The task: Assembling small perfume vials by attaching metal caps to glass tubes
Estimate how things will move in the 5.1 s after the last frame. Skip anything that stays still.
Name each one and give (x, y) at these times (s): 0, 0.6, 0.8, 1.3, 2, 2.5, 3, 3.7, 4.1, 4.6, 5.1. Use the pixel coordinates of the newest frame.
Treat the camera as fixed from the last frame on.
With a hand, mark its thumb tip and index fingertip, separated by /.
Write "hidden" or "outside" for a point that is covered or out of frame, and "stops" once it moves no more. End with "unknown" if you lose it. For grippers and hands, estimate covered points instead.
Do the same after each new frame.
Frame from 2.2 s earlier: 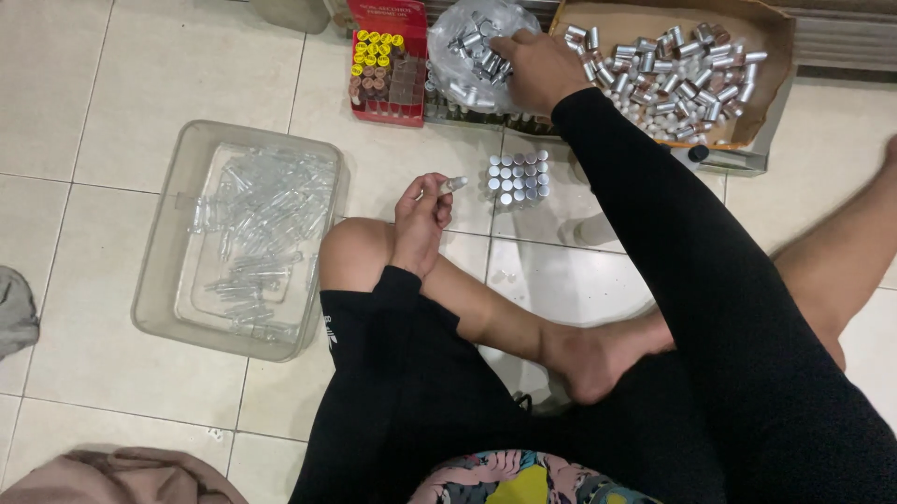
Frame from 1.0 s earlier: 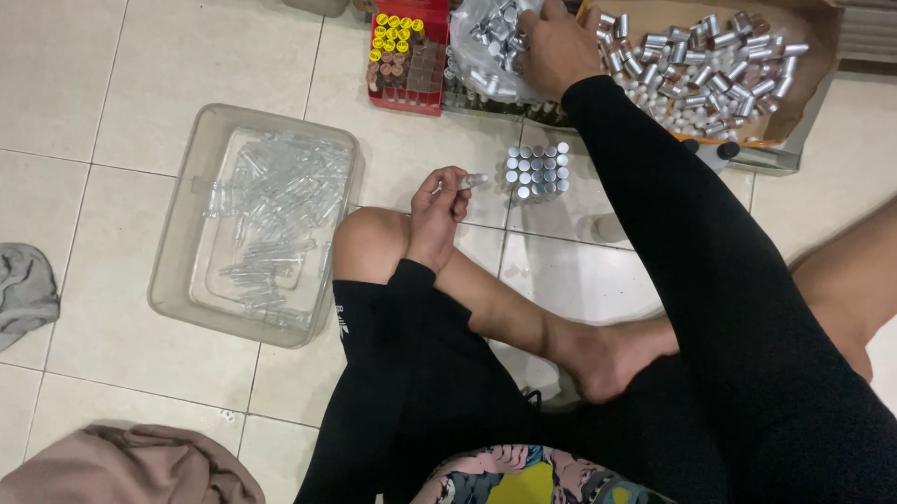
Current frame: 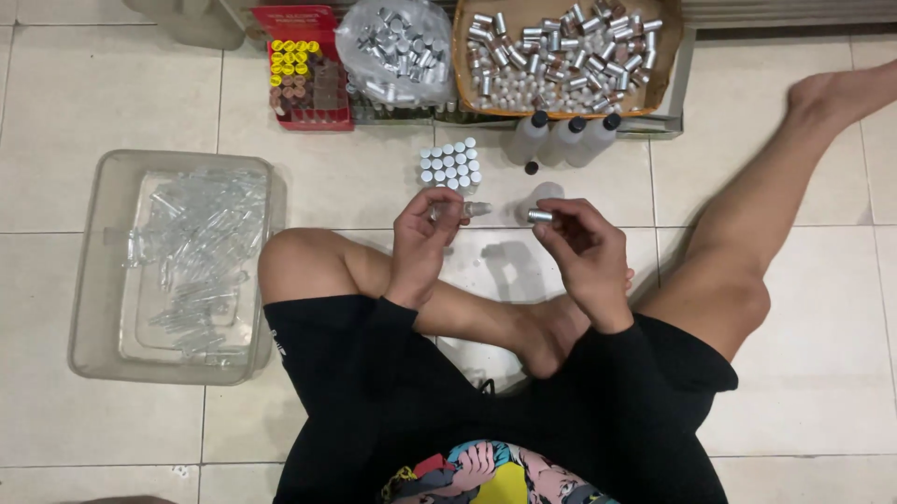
clear glass vial: (462, 210) (516, 235) (518, 237) (517, 241) (517, 241) (520, 247) (529, 251) (576, 244) (517, 264) (552, 256) (603, 248)
silver metal cap: (540, 216) (563, 240) (561, 242) (556, 243) (556, 245) (558, 248) (562, 244) (611, 220) (550, 257) (592, 247) (643, 230)
left hand: (456, 202)/(458, 198) (533, 239)/(524, 221) (541, 248)/(529, 232) (539, 251)/(527, 245) (540, 254)/(529, 235) (524, 251)/(526, 233) (531, 261)/(527, 239) (438, 211)/(465, 184) (491, 200)/(530, 164) (462, 218)/(496, 185) (457, 220)/(489, 186)
right hand: (535, 230)/(542, 204) (556, 252)/(568, 225) (557, 254)/(566, 227) (585, 254)/(580, 202) (559, 261)/(562, 232) (562, 257)/(564, 234) (568, 251)/(568, 227) (596, 234)/(607, 181) (528, 265)/(564, 224) (570, 257)/(603, 208) (613, 247)/(639, 189)

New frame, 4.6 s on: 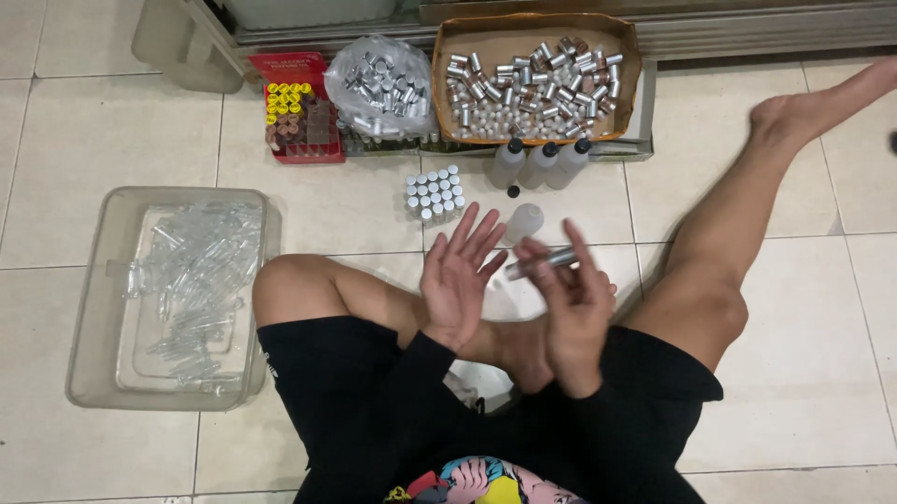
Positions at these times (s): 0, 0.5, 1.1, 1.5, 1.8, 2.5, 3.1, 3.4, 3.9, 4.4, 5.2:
clear glass vial: (526, 267) (572, 257) (571, 257) (535, 275) (516, 279) (501, 287) (514, 276) (561, 250) (572, 243) (581, 243) (500, 279)
silver metal cap: (562, 258) (607, 239) (610, 240) (559, 252) (555, 273) (530, 271) (539, 255) (605, 243) (618, 240) (622, 224) (526, 275)
left hand: (440, 235)/(474, 204) (436, 237)/(467, 205) (433, 240)/(458, 205) (451, 257)/(481, 223) (455, 234)/(489, 195) (466, 250)/(498, 212) (456, 241)/(490, 207) (437, 225)/(460, 185) (427, 228)/(437, 185) (419, 235)/(433, 194) (483, 234)/(510, 194)
right hand: (542, 267)/(570, 220) (580, 256)/(601, 202) (581, 256)/(606, 206) (529, 275)/(547, 225) (514, 275)/(549, 243) (500, 291)/(523, 245) (509, 278)/(526, 229) (576, 245)/(610, 213) (583, 239)/(627, 207) (582, 241)/(615, 193) (498, 284)/(537, 253)

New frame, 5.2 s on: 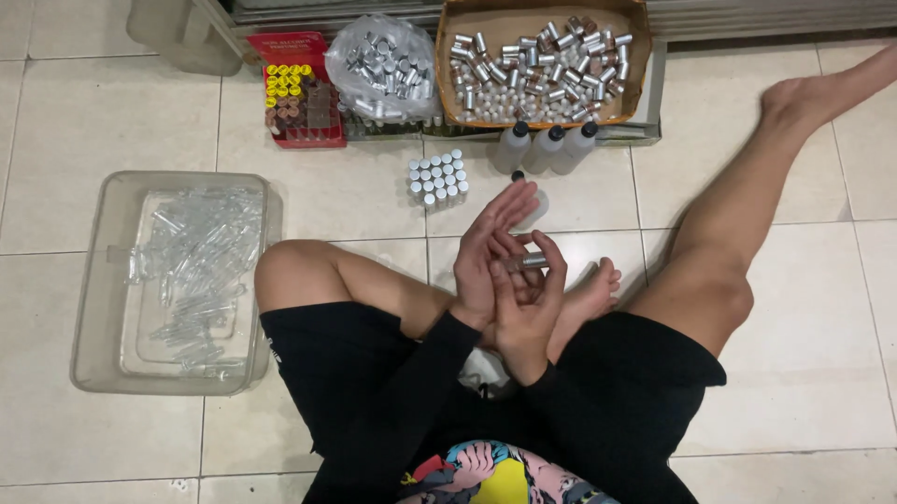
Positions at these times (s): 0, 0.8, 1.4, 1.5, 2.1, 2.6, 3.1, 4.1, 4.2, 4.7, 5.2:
clear glass vial: (506, 265) (539, 251) (526, 249) (573, 237) (587, 219) (535, 246) (511, 266) (559, 231) (558, 231) (557, 231) (608, 213)
silver metal cap: (533, 260) (560, 225) (554, 224) (600, 208) (633, 209) (572, 236) (545, 252) (599, 236) (533, 256) (599, 242) (652, 227)
left hand: (490, 219)/(516, 178) (441, 225)/(462, 188) (450, 220)/(474, 180) (421, 219)/(448, 183) (421, 214)/(428, 178) (458, 225)/(471, 184) (489, 230)/(506, 186) (448, 205)/(475, 167) (509, 221)/(534, 188) (442, 198)/(457, 157) (409, 203)/(417, 161)
right hand: (503, 270)/(544, 238) (536, 249)/(548, 198) (525, 241)/(544, 193) (573, 228)/(586, 177) (592, 215)/(626, 189) (540, 240)/(560, 222) (525, 250)/(531, 243) (583, 214)/(587, 217) (515, 250)/(527, 245) (574, 216)/(592, 211) (628, 202)/(636, 203)

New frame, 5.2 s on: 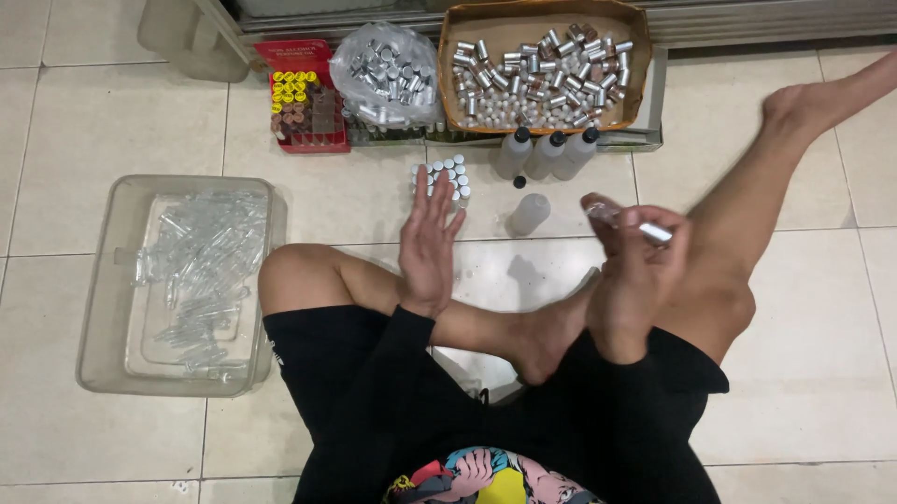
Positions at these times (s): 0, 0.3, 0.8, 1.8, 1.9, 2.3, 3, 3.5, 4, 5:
clear glass vial: (611, 218) (513, 257) (498, 259) (587, 227) (506, 256) (592, 229) (514, 249) (542, 241) (486, 262) (491, 268)
silver metal cap: (655, 232) (546, 249) (526, 262) (628, 233) (542, 260) (630, 217) (550, 248) (583, 237) (512, 244) (515, 264)
left hand: (413, 208)/(421, 166) (461, 224)/(466, 182) (490, 223)/(483, 167) (420, 219)/(423, 177) (466, 215)/(468, 168) (419, 227)/(421, 186) (442, 213)/(450, 172) (424, 220)/(437, 185) (454, 229)/(449, 186) (459, 226)/(476, 190)
right hand: (630, 208)/(639, 208) (509, 246)/(516, 237) (503, 252)/(510, 246) (602, 215)/(611, 216) (512, 248)/(518, 243) (605, 205)/(604, 204) (535, 237)/(537, 229) (564, 225)/(562, 200) (486, 250)/(492, 212) (492, 266)/(522, 238)

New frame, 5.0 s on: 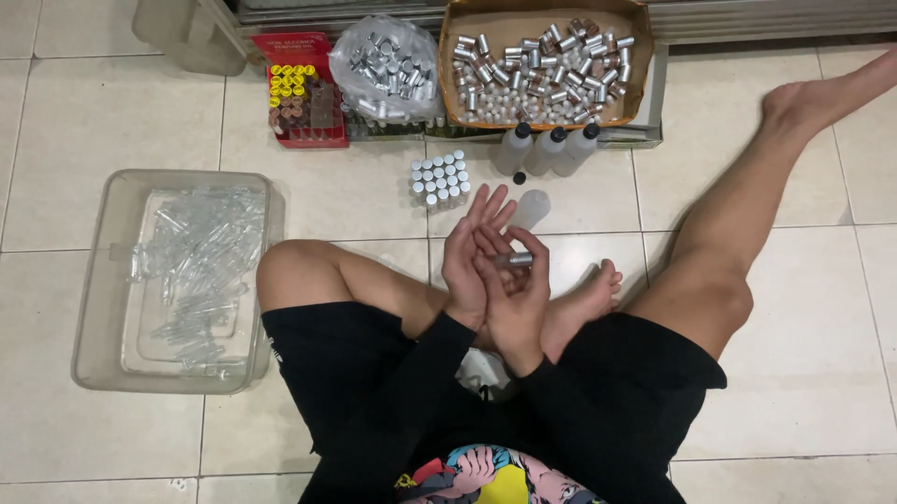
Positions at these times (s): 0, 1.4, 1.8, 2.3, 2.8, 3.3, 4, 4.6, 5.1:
clear glass vial: (496, 263) (578, 224) (500, 250) (494, 253) (490, 255) (573, 223) (506, 242) (544, 237) (593, 222)
silver metal cap: (520, 259) (621, 205) (529, 237) (523, 242) (516, 243) (618, 211) (540, 235) (582, 232) (636, 209)
left hand: (464, 220)/(481, 185) (421, 214)/(437, 180) (451, 215)/(457, 174) (459, 213)/(456, 168) (459, 207)/(470, 167) (415, 197)/(427, 158) (453, 201)/(475, 162) (457, 206)/(479, 173) (428, 211)/(451, 181)
right hand: (497, 261)/(528, 233) (564, 223)/(600, 165) (486, 252)/(522, 195) (499, 254)/(531, 208) (485, 253)/(513, 207) (558, 219)/(609, 163) (496, 236)/(539, 194) (533, 225)/(577, 191) (582, 215)/(622, 169)

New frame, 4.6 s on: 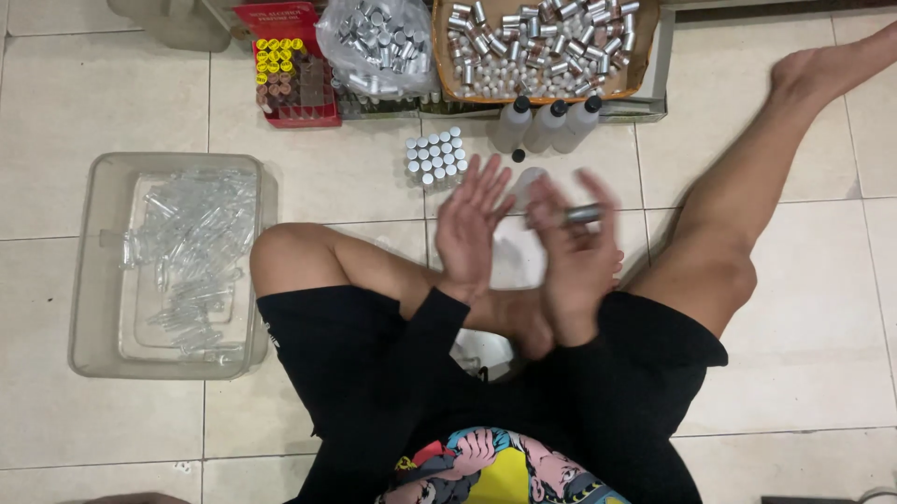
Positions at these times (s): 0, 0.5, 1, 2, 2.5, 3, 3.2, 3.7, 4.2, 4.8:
clear glass vial: (544, 220) (595, 203) (594, 201) (510, 242) (498, 242) (502, 239) (527, 227) (519, 234) (512, 239) (495, 238)
silver metal cap: (583, 214) (640, 189) (643, 186) (532, 220) (526, 227) (530, 233) (555, 204) (551, 215) (540, 230) (523, 230)
left hand: (454, 188)/(477, 153) (424, 195)/(447, 162) (427, 205)/(446, 167) (455, 212)/(472, 172) (476, 204)/(470, 159) (476, 197)/(478, 151) (437, 210)/(438, 167) (486, 195)/(487, 149) (496, 204)/(491, 157) (476, 200)/(474, 153)
right hand: (533, 208)/(578, 171) (583, 197)/(625, 147) (582, 192)/(631, 139) (498, 241)/(510, 194) (496, 235)/(522, 198) (492, 232)/(528, 194) (521, 213)/(533, 173) (520, 220)/(532, 181) (506, 232)/(535, 198) (504, 231)/(525, 197)

